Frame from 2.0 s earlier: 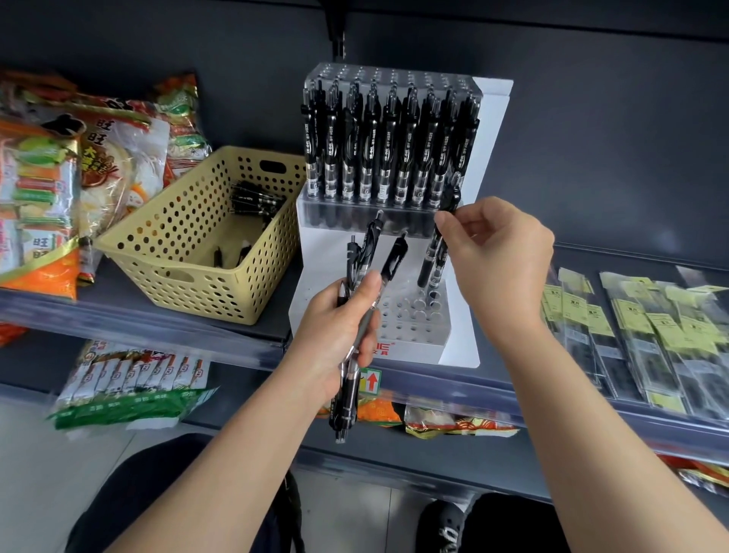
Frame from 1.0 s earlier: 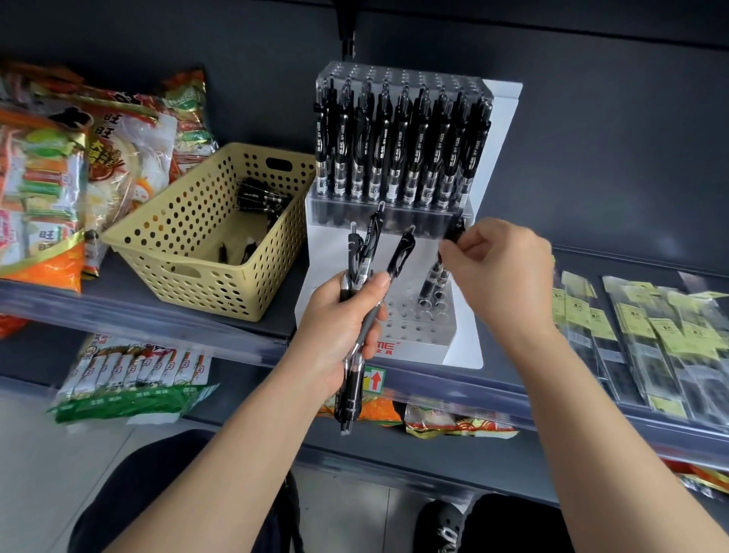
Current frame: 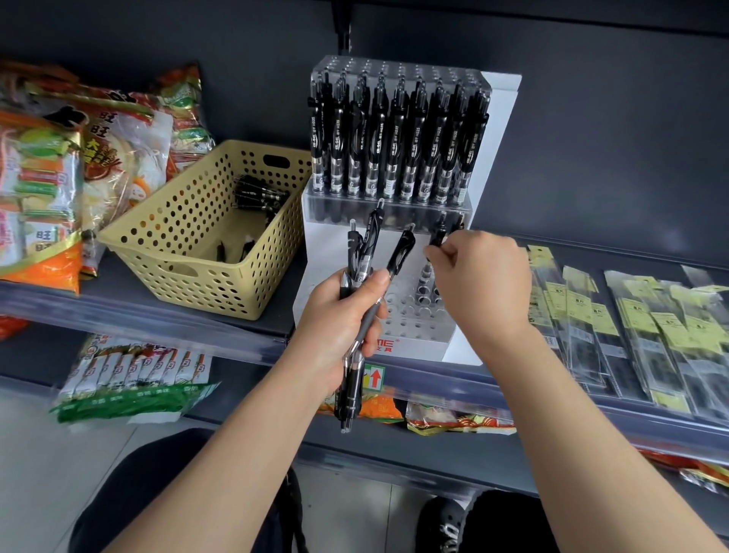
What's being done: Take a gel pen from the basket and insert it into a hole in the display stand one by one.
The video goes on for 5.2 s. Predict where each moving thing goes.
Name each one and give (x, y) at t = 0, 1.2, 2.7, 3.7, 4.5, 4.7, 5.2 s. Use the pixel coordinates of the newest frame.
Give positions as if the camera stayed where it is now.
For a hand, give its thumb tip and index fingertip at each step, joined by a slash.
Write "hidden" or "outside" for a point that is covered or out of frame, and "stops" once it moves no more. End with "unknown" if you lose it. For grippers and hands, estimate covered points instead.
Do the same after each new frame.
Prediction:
black gel pen: (432, 258) (412, 254) (412, 254) (412, 254) (412, 254) (412, 254) hidden
black gel pen: hidden (429, 222) (415, 239) (415, 239) (415, 239) (415, 239) hidden
black gel pen: hidden hidden (403, 222) (395, 252) (399, 234) stops
black gel pen: hidden hidden hidden hidden hidden (312, 309) (378, 210)
bunch of black gel pens: (358, 319) (347, 317) (340, 329) (328, 322) (319, 320) (316, 328) hidden
left hand: (389, 271)/(383, 293) (368, 282)/(362, 280) (379, 298)/(373, 291) (343, 276)/(351, 275) (329, 273)/(341, 271) (321, 272)/(336, 266) (330, 265)/(338, 266)
right hand: (433, 240)/(451, 268) (440, 193)/(447, 211) (414, 185)/(422, 199) (402, 224)/(415, 249) (333, 330)/(308, 309) (317, 354)/(291, 323) (381, 194)/(387, 200)

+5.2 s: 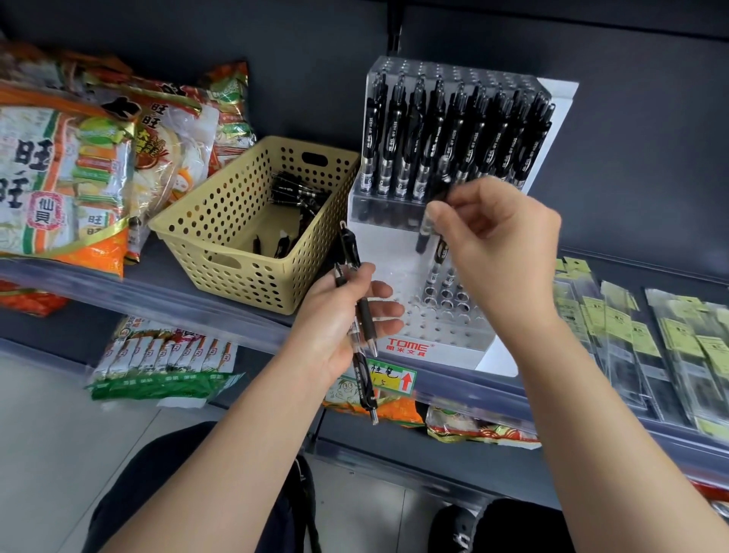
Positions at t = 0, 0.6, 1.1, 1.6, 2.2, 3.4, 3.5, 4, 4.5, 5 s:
black gel pen: (432, 214) (431, 238) (422, 255) stops
black gel pen: (359, 291) (359, 269) (359, 271) (376, 280) (429, 211) (410, 254) stops
black gel pen: (357, 348) (353, 343) (351, 341) (352, 343) (358, 314) (353, 295) (354, 295) (357, 266) (398, 206) (401, 230)
left hand: (373, 266)/(380, 267) (370, 266)/(385, 260) (369, 265)/(385, 260) (387, 276)/(395, 281) (353, 238)/(371, 273) (351, 238)/(352, 272) (349, 238)/(350, 271) (305, 226)/(323, 253) (328, 235)/(356, 267) (349, 253)/(355, 274)
right hand: (435, 198)/(440, 205) (440, 216)/(441, 232) (429, 239)/(437, 264) (379, 248)/(383, 255) (438, 186)/(442, 200) (415, 236)/(424, 263) (412, 237)/(423, 264) (373, 289)/(373, 260) (411, 186)/(416, 211) (404, 203)/(415, 222)

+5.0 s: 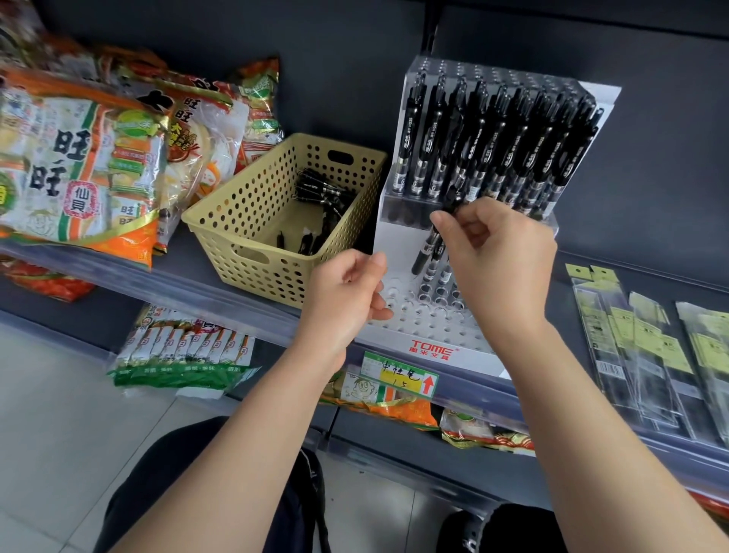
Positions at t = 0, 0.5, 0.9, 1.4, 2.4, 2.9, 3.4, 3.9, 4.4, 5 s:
black gel pen: (436, 231) (422, 252) (420, 250) (417, 249) (425, 236) stops
handful of black gel pens: hidden hidden hidden hidden hidden hidden hidden (290, 214) (309, 115) (383, 272)
left hand: (379, 253)/(384, 274) (370, 264)/(376, 272) (368, 266)/(374, 272) (371, 267)/(375, 270) (307, 187)/(323, 192) (313, 243)/(300, 244) (314, 226)/(300, 236) (307, 232)/(307, 219) (328, 166)/(331, 150) (403, 332)/(420, 310)
right hand: (440, 204)/(450, 224) (416, 233)/(439, 266) (416, 233)/(441, 265) (412, 230)/(436, 255) (345, 250)/(335, 237) (338, 247)/(325, 236) (338, 247)/(324, 244) (334, 250)/(318, 231) (333, 239)/(326, 223) (407, 173)/(391, 208)

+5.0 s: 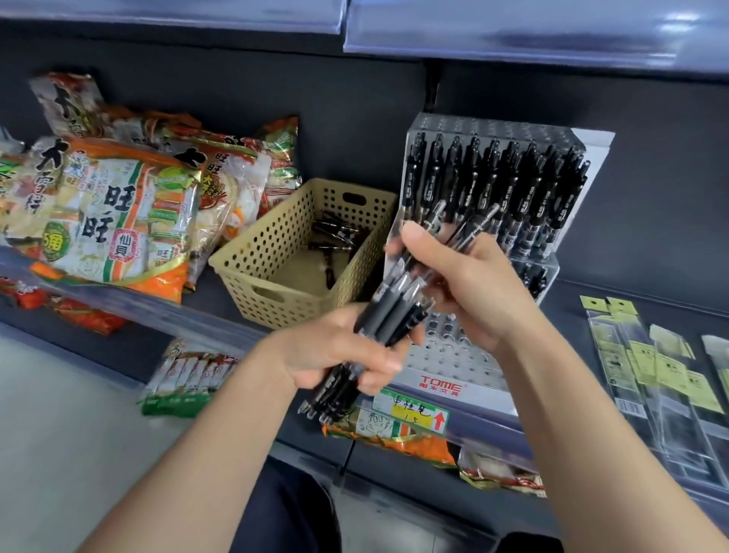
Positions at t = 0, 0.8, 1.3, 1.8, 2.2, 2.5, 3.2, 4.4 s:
handful of black gel pens: (385, 314) (376, 339) (376, 337) (338, 293) (345, 298) (360, 310) (373, 330) (379, 319)
left hand: (406, 370)/(422, 349) (401, 321)/(413, 314) (411, 325)/(413, 320) (364, 276)/(370, 265) (369, 274)/(375, 274) (373, 257)/(382, 275) (351, 262)/(431, 279) (426, 319)/(412, 304)
right hand: (404, 225)/(391, 255) (378, 266)/(408, 301) (400, 257)/(421, 294) (329, 344)/(359, 319) (352, 320)/(358, 306) (362, 301)/(376, 315) (475, 310)/(455, 297) (440, 254)/(446, 257)

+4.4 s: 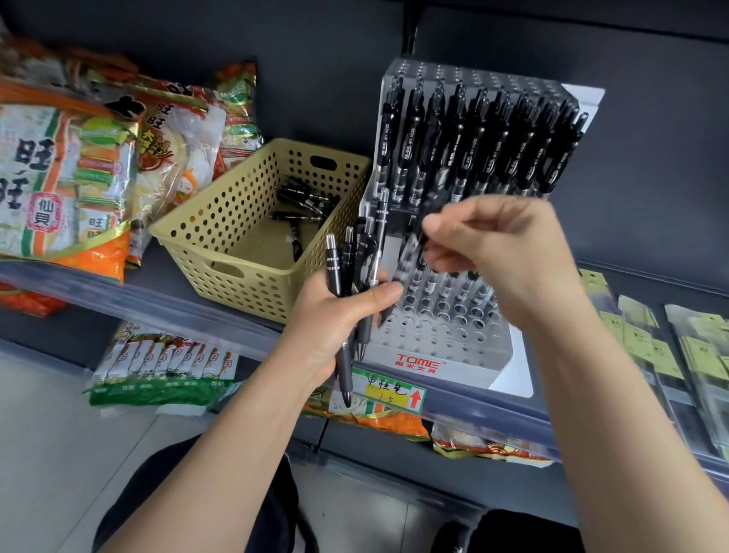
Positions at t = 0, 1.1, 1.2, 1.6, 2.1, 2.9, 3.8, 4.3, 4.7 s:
handful of black gel pens: (353, 296) (316, 308) (315, 307) (318, 307) (322, 312) (307, 321) (308, 321) (311, 322) (315, 320)
black gel pen: (410, 253) (384, 257) (386, 255) (386, 251) hidden hidden hidden hidden hidden
left hand: (405, 295)/(390, 279) (352, 285)/(348, 281) (350, 283)/(346, 278) (353, 280)/(353, 282) (356, 275)/(353, 285) (347, 289)/(337, 292) (346, 284)/(337, 291) (353, 287)/(342, 291) (352, 275)/(359, 287)
right hand: (422, 222)/(428, 225) (383, 237)/(395, 263) (383, 239)/(397, 267) (382, 232)/(397, 262) (380, 212)/(391, 228) (363, 231)/(378, 254) (363, 236)/(379, 264) (355, 245)/(381, 273) (350, 265)/(354, 267)

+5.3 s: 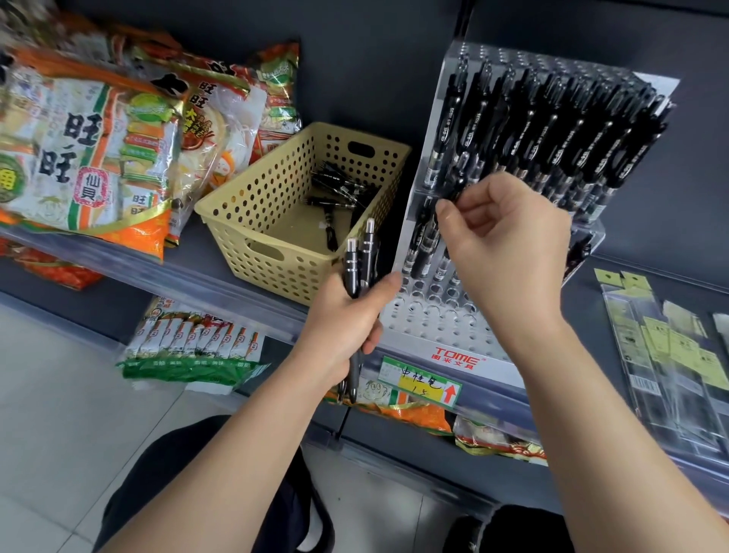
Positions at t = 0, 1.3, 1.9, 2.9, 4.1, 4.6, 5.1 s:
handful of black gel pens: (358, 308) (355, 298) (368, 295) (404, 306) (370, 293) (376, 292) (390, 302)
black gel pen: (434, 226) (411, 250) (427, 236) stops
black gel pen: hidden (372, 303) (404, 307) (481, 282) (445, 242) stops
black gel pen: hidden hidden hidden hidden (382, 276) (395, 276) (449, 261)
left hand: (397, 274)/(381, 289) (379, 263)/(389, 263) (401, 269)/(404, 254) (470, 319)/(468, 313) (382, 238)/(390, 259) (396, 243)/(405, 257) (421, 251)/(436, 258)
right hand: (446, 193)/(454, 206) (408, 232)/(424, 255) (404, 266)/(401, 259) (468, 247)/(456, 226) (449, 208)/(456, 222) (427, 228)/(443, 255) (473, 213)/(485, 232)

